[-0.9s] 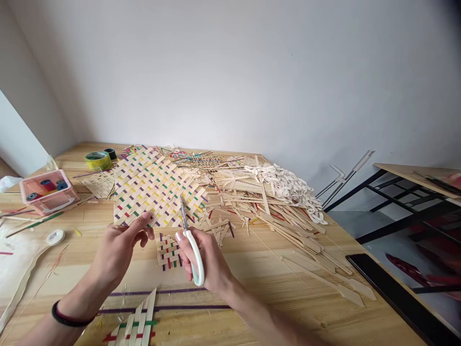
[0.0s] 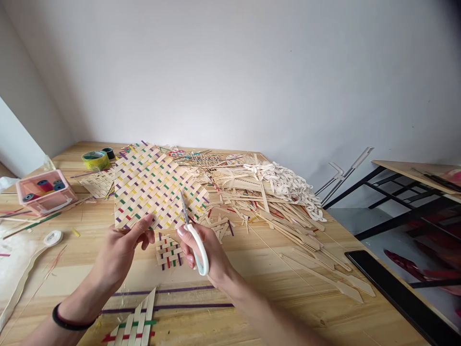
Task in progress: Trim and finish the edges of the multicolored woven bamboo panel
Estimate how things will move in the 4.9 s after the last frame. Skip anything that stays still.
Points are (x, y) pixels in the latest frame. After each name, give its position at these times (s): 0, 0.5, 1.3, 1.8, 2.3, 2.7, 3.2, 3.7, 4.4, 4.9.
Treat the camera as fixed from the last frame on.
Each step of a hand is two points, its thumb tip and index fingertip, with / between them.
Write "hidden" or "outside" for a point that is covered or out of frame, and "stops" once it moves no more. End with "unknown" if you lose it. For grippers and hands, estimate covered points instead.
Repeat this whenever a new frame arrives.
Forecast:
large multicolored woven bamboo panel: (154, 186) (155, 186) (156, 186) (122, 172) (124, 172) (166, 202) (171, 217) (183, 199) (167, 203) (128, 174)
white-handled scissors: (192, 234) (191, 233) (191, 234) (182, 244) (202, 223) (225, 205) (215, 212) (226, 210) (223, 204) (185, 237)
left hand: (153, 216)/(152, 232) (154, 216)/(152, 231) (154, 215)/(152, 227) (131, 200)/(134, 210) (128, 201)/(130, 214) (146, 220)/(141, 236) (144, 215)/(145, 233) (165, 239)/(172, 215) (155, 224)/(156, 230) (137, 206)/(140, 208)
right hand: (177, 227)/(186, 241) (176, 228)/(184, 244) (176, 228)/(182, 242) (165, 242)/(170, 250) (190, 215)/(191, 223) (210, 199)/(208, 202) (196, 216)/(203, 211) (206, 208)/(214, 208) (207, 205)/(211, 198) (180, 242)/(168, 243)

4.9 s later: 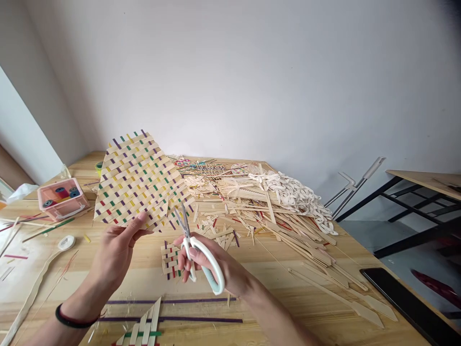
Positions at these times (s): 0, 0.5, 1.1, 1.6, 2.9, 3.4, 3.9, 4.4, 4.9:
large multicolored woven bamboo panel: (140, 184) (149, 193) (151, 195) (152, 195) (154, 196) (153, 196) (144, 191) (136, 188) (140, 188)
white-handled scissors: (192, 246) (193, 243) (191, 242) (190, 242) (190, 241) (191, 242) (188, 250) (204, 234) (208, 226)
left hand: (147, 214)/(148, 216) (159, 223)/(159, 216) (162, 226)/(161, 220) (162, 227)/(160, 226) (164, 227)/(160, 223) (161, 225)/(160, 220) (153, 217)/(148, 212) (146, 214)/(140, 208) (148, 215)/(142, 205)
right hand: (187, 250)/(175, 251) (194, 240)/(175, 248) (188, 239)/(178, 248) (186, 242)/(179, 251) (183, 240)/(183, 254) (183, 241)/(184, 251) (178, 252)/(182, 258) (198, 236)/(199, 239) (203, 224)/(200, 230)

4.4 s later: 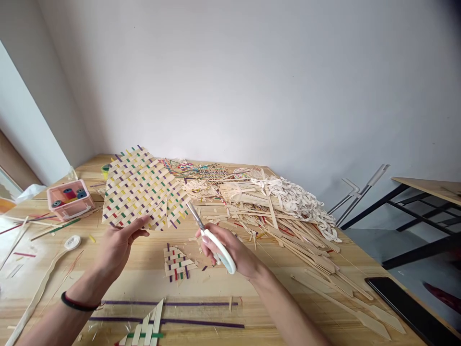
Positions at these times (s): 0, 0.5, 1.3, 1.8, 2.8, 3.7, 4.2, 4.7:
large multicolored woven bamboo panel: (142, 190) (145, 190) (152, 193) (155, 193) (164, 202) (165, 202) (164, 201) (160, 198)
white-handled scissors: (207, 236) (211, 229) stops
left hand: (151, 215)/(145, 209) (152, 217)/(147, 207) (152, 217)/(151, 219) (151, 216)/(150, 220) (158, 222)/(159, 226) (157, 223)/(158, 227) (158, 222)/(159, 226) (155, 220)/(156, 222)
right hand: (201, 238)/(202, 241) (206, 227)/(203, 233) (204, 228)/(204, 233) (204, 227)/(202, 230) (206, 223)/(202, 228) (205, 224)/(201, 229) stops

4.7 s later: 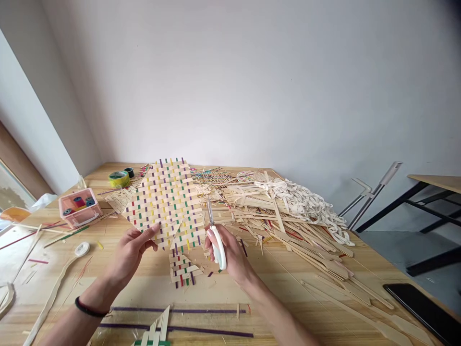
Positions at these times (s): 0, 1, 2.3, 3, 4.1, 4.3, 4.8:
large multicolored woven bamboo panel: (164, 205) (160, 202) (167, 204) (141, 197) (156, 206) stops
white-handled scissors: (214, 233) (213, 234) (220, 234) (201, 254) stops
left hand: (160, 226)/(161, 228) (158, 223)/(156, 223) (165, 227)/(159, 213) (146, 214)/(145, 212) (164, 225)/(161, 222) stops
right hand: (207, 231)/(205, 236) (206, 232)/(203, 236) (202, 242)/(209, 229) (192, 257)/(189, 260) (189, 253)/(192, 263) (188, 254)/(193, 263) (188, 253)/(196, 265)

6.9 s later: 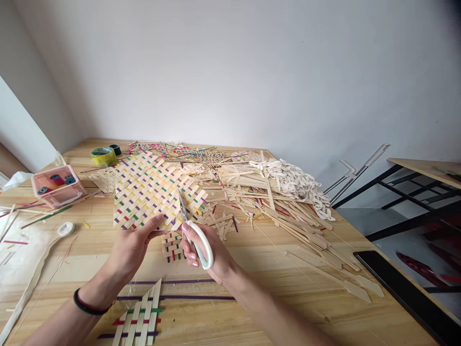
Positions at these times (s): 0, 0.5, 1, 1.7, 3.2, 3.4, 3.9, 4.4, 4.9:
large multicolored woven bamboo panel: (154, 192) (154, 192) (154, 192) (159, 180) (146, 182) (146, 180) (144, 180) (142, 180) (152, 187)
white-handled scissors: (191, 227) (190, 227) (190, 227) (195, 225) (197, 234) (195, 237) (193, 236) stops
left hand: (164, 214)/(158, 197) (165, 214)/(158, 197) (164, 213)/(159, 198) (152, 205)/(152, 207) (130, 191)/(126, 190) (131, 192)/(126, 190) (129, 191)/(125, 189) (129, 193)/(124, 190) (140, 198)/(138, 195)
right hand: (183, 223)/(188, 239) (180, 222)/(184, 239) (180, 223)/(186, 246) (184, 222)/(185, 232) (188, 243)/(180, 241) (185, 245)/(185, 247) (183, 241)/(190, 250) (180, 242)/(185, 250) (181, 240)/(183, 248)

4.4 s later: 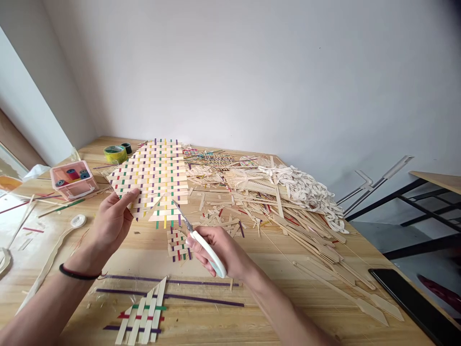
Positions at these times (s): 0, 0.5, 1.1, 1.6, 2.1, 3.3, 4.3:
large multicolored woven bamboo panel: (153, 179) (162, 186) (164, 187) (163, 185) (170, 187) (167, 177) (169, 183)
left hand: (140, 190)/(136, 187) (151, 195)/(148, 193) (154, 195)/(149, 196) (152, 195)/(148, 196) (159, 198)/(156, 197) (155, 200)/(152, 200) (152, 198)/(148, 199)

